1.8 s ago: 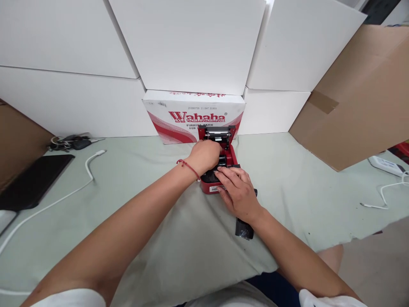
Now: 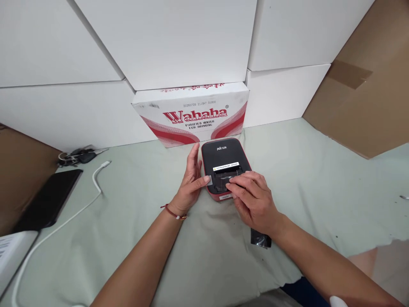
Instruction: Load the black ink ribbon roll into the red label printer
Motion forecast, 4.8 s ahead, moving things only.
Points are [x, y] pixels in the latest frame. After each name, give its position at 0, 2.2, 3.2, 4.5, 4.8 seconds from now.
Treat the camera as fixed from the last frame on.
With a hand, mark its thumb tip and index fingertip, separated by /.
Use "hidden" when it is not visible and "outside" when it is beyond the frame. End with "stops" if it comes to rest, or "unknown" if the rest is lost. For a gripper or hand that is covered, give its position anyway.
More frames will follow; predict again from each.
red label printer with black hinged lid: [226, 169] [225, 162] [225, 162] [224, 160] [226, 164]
black ink ribbon roll: [261, 232] [261, 232] [224, 164] stops
left hand: [212, 176]/[202, 143] [208, 177]/[206, 148] [208, 176]/[207, 150] [185, 127]/[200, 129] [190, 166]/[207, 168]
right hand: [237, 193]/[224, 187] [282, 172]/[284, 169] [227, 159]/[223, 160] [237, 194]/[223, 188] [239, 197]/[223, 189]

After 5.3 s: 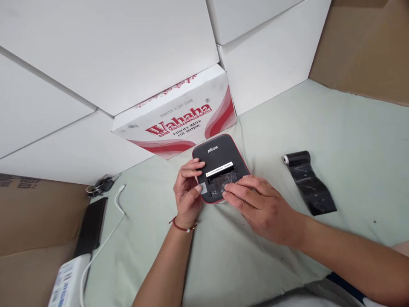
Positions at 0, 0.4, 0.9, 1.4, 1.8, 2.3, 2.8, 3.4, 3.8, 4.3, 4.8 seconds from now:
black ink ribbon roll: [297, 160] [297, 160] [297, 160] [297, 160] [297, 160] [300, 158] [268, 161] [232, 164] [220, 167] stops
black ink ribbon roll: [221, 164] [221, 164] [221, 164] [251, 167] [276, 170] [267, 179] stops
left hand: [204, 187]/[202, 176] [207, 184]/[190, 153] [206, 183]/[196, 155] [208, 182]/[198, 154] [209, 181]/[198, 153] [208, 181]/[198, 153] [209, 181]/[199, 152] [211, 179]/[201, 150] [209, 180]/[200, 152] [181, 148]/[180, 141] [186, 182]/[206, 172]
right hand: [239, 202]/[221, 199] [240, 198]/[223, 196] [223, 187]/[219, 183] unknown

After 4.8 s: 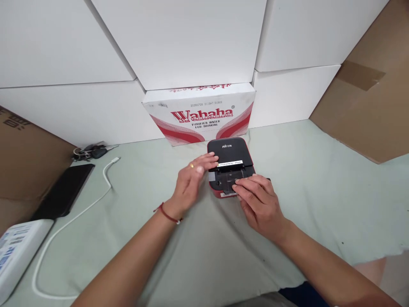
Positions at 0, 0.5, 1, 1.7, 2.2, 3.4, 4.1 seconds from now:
black ink ribbon roll: [228, 163] [228, 163] [228, 163] [236, 164] [292, 175] [288, 184] [288, 184]
black ink ribbon roll: [263, 186] [263, 186] [263, 186] [263, 186] [263, 186] [233, 159] [226, 164]
left hand: [201, 165]/[219, 163] [216, 176]/[219, 163] [217, 178]/[208, 145] [217, 176]/[212, 147] [216, 175]/[212, 147] [218, 174]/[213, 146] [211, 164]/[209, 148]
right hand: [245, 195]/[230, 186] [245, 194]/[232, 187] [246, 194]/[231, 188] [235, 162]/[231, 159] [295, 176]/[292, 175] [234, 158]/[228, 152] [247, 194]/[232, 186]

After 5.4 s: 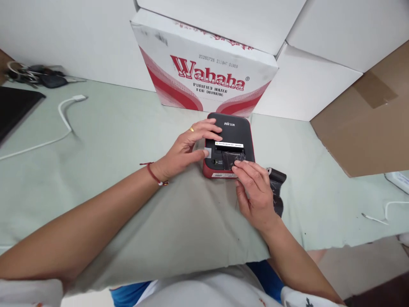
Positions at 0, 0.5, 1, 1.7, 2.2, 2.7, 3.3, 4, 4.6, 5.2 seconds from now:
black ink ribbon roll: [277, 177] [277, 177] [277, 177] [277, 177] [275, 176] [294, 183] [235, 146] [226, 143] stops
black ink ribbon roll: [224, 144] [224, 144] [224, 144] [275, 151] [256, 178] stops
left hand: [213, 155]/[221, 140] [211, 153]/[210, 111] [213, 153]/[214, 117] [214, 152]/[216, 117] [212, 151]/[215, 118] [213, 152]/[214, 118] [215, 151]/[216, 120] [212, 152]/[214, 121] [203, 98]/[220, 104] [212, 154]/[216, 142]
right hand: [241, 184]/[230, 168] [241, 183]/[229, 168] [243, 140]/[236, 140] [270, 158]/[272, 154] [279, 171]/[273, 166] [286, 186]/[276, 179] [230, 140]/[223, 138] [233, 175]/[225, 162] [237, 177]/[225, 162] [238, 179]/[226, 163]

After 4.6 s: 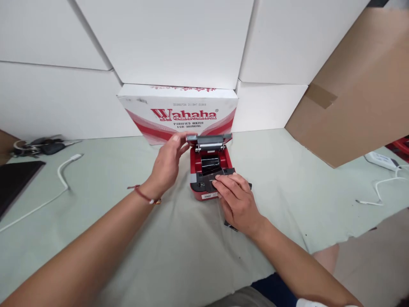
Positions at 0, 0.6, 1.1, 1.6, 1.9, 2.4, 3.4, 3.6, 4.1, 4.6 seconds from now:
black ink ribbon roll: [210, 164] [210, 164] [210, 164] [214, 170] [219, 171] [270, 183] [265, 186] stops
black ink ribbon roll: [230, 222] [230, 222] [230, 222] [230, 222] [230, 222] [230, 222] [215, 169] [214, 168] [210, 162] hidden
left hand: [179, 134]/[195, 134] [196, 177]/[199, 166] [199, 178]/[187, 144] [198, 175]/[195, 148] [200, 174]/[197, 147] [198, 175]/[196, 148] [197, 176]/[195, 149] [197, 174]/[195, 148] [193, 172]/[192, 148] [177, 156]/[197, 156]
right hand: [224, 193]/[209, 182] [225, 194]/[210, 182] [224, 194]/[208, 184] [213, 163]/[210, 162] [214, 168]/[212, 165] [268, 184]/[268, 181] [214, 162]/[210, 161] [210, 161]/[208, 159] [216, 194]/[208, 182] [220, 191]/[208, 184]

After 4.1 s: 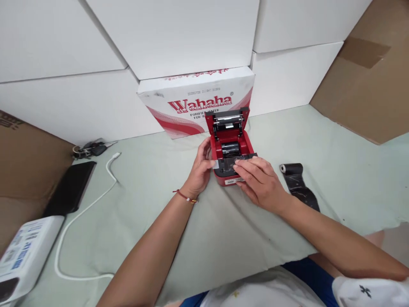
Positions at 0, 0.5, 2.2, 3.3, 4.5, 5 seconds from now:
red label printer with black hinged lid: [231, 148] [241, 150] [232, 149] [232, 149] [232, 149] [238, 144]
black ink ribbon roll: [292, 171] [292, 171] [292, 171] [293, 178] [231, 150] [231, 150]
black ink ribbon roll: [230, 149] hidden hidden [272, 167] stops
left hand: [215, 160]/[211, 137] [200, 145]/[218, 144] [219, 165]/[214, 139] [219, 163]/[214, 139] [218, 162]/[213, 140] [199, 120]/[207, 113]

